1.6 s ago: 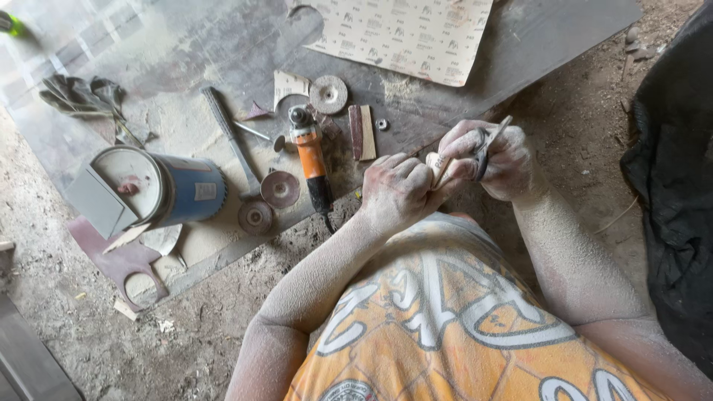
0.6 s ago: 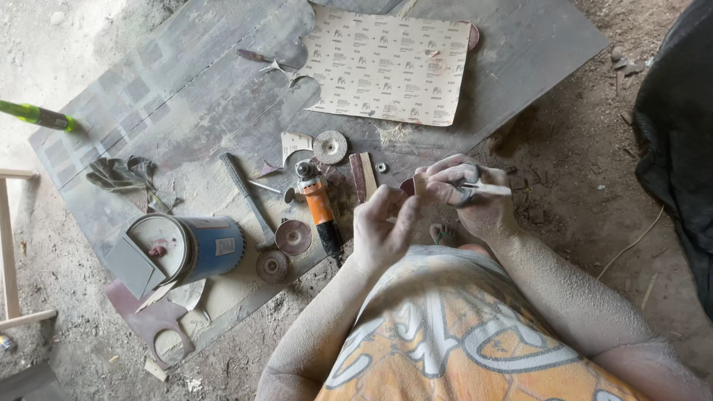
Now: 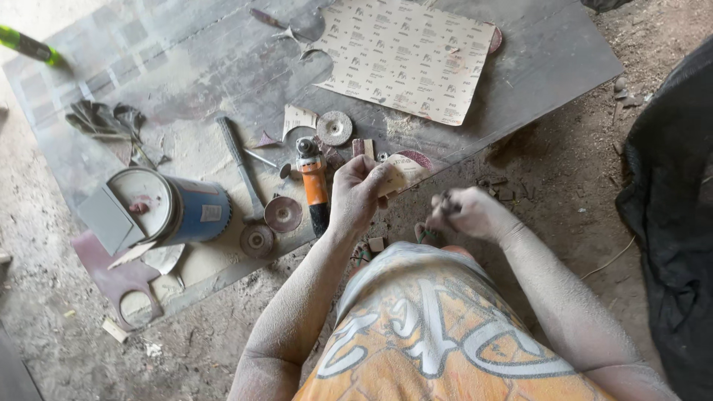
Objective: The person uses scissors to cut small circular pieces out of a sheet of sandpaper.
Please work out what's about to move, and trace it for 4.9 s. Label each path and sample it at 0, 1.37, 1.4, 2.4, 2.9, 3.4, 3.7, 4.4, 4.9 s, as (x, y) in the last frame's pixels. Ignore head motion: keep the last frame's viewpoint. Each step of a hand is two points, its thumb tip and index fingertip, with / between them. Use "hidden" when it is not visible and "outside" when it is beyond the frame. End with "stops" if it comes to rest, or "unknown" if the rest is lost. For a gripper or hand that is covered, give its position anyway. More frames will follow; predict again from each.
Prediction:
black-handled scissors: (447, 206) (432, 205) (431, 204) (432, 213) (433, 212) (434, 208) (435, 202) (436, 206) (437, 211)
round maroon sandpaper piece: (404, 169) (432, 172) (433, 172) (436, 176) (436, 175) (438, 169) (436, 165) (440, 171) (440, 175)
left hand: (386, 164)/(383, 176) (412, 169)/(408, 178) (413, 168)/(409, 178) (417, 171)/(412, 178) (417, 169)/(413, 175) (416, 164)/(413, 170) (416, 162)/(412, 166) (420, 167)/(418, 173) (422, 170)/(419, 175)
right hand: (425, 209)/(428, 209) (419, 218)/(425, 225) (419, 218)/(425, 225) (422, 226)/(421, 233) (418, 223)/(422, 226) (420, 222)/(424, 229) (423, 219)/(424, 228) (428, 223)/(423, 228) (426, 221)/(429, 233)

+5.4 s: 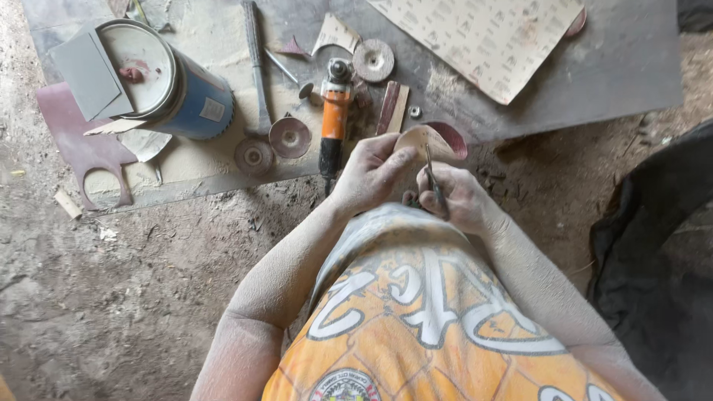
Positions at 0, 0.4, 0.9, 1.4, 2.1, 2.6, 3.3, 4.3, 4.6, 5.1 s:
black-handled scissors: (432, 178) (437, 195) (441, 202) (448, 214) (444, 215) (445, 228) (423, 187) (418, 187) (419, 188) (424, 196)
round maroon sandpaper piece: (431, 144) (431, 160) (438, 169) (441, 179) (441, 183) (443, 195) (413, 150) (407, 148) (408, 154) (406, 158)
left hand: (412, 153)/(420, 156) (415, 170)/(420, 170) (420, 178)/(425, 178) (423, 185)/(427, 182) (423, 191)/(427, 188) (434, 191)/(433, 187) (403, 151)/(401, 158) (402, 148)/(401, 154) (404, 153)/(401, 163) (402, 154)/(402, 158)
right hand: (418, 200)/(423, 199) (421, 218)/(437, 200) (423, 224)/(428, 167) (431, 231)/(448, 201) (424, 230)/(430, 192) (429, 239)/(433, 218) (406, 203)/(417, 190) (399, 197)/(409, 205) (405, 195)/(403, 201) (420, 199)/(418, 212)

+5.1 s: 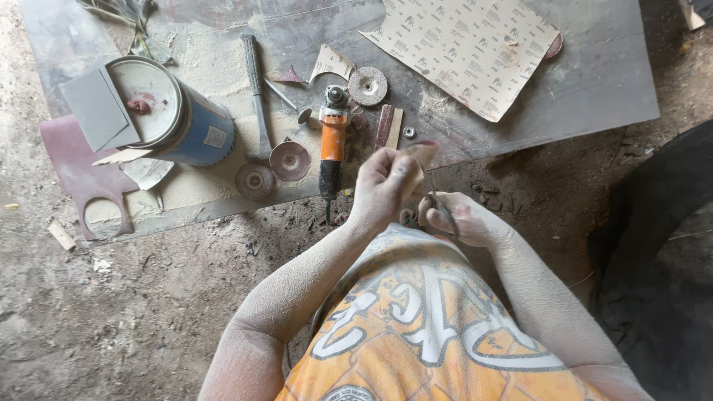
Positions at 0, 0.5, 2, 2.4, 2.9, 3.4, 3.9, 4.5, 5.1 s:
black-handled scissors: (436, 200) (475, 178) (475, 173) (497, 162) (501, 141) (503, 138) (475, 193) (418, 192) (413, 192)
round maroon sandpaper piece: (416, 163) (430, 186) (416, 193) (414, 185) (422, 162) (430, 173) (415, 157) (410, 158) (411, 150)
left hand: (412, 159)/(411, 162) (417, 195)/(427, 166) (422, 203)/(422, 180) (426, 204)/(410, 165) (414, 168)/(400, 163) (414, 171)/(403, 163) (397, 155)/(388, 148) (392, 153)/(383, 150) (391, 149)/(384, 146)
right hand: (431, 205)/(430, 216) (437, 186)/(434, 169) (429, 207)/(421, 190) (444, 191)/(439, 186) (443, 161)/(446, 166) (444, 163)/(446, 169) (442, 185)/(437, 196) (397, 210)/(398, 210) (409, 206)/(409, 214)

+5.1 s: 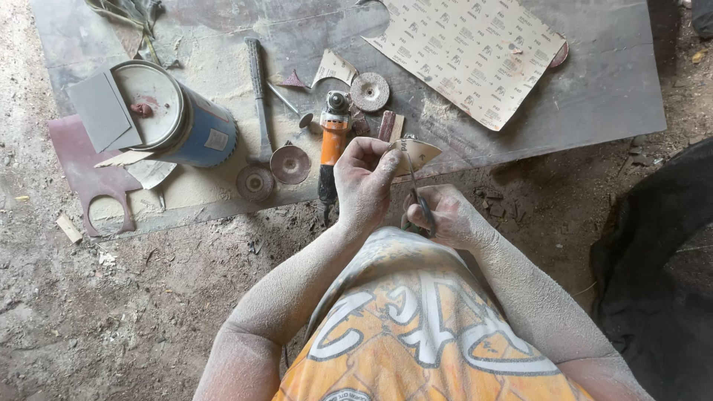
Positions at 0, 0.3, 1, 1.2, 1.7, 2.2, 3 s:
black-handled scissors: (417, 195) (423, 199) (424, 204) (422, 207) (497, 163) (536, 172) (546, 136)
round maroon sandpaper piece: (414, 156) (420, 162) (420, 174) (422, 180) (356, 166) (329, 174) (355, 160)
left hand: (396, 154)/(389, 151) (404, 159)/(398, 155) (404, 169)/(400, 166) (404, 177)/(400, 175) (340, 163)/(345, 159) (328, 178)/(317, 163) (355, 168)/(349, 149)
right hand: (411, 210)/(410, 219) (412, 209)/(411, 218) (411, 216)/(425, 224) (410, 222)/(423, 227) (484, 175)/(501, 186) (533, 187)/(542, 192) (435, 178)/(438, 170)

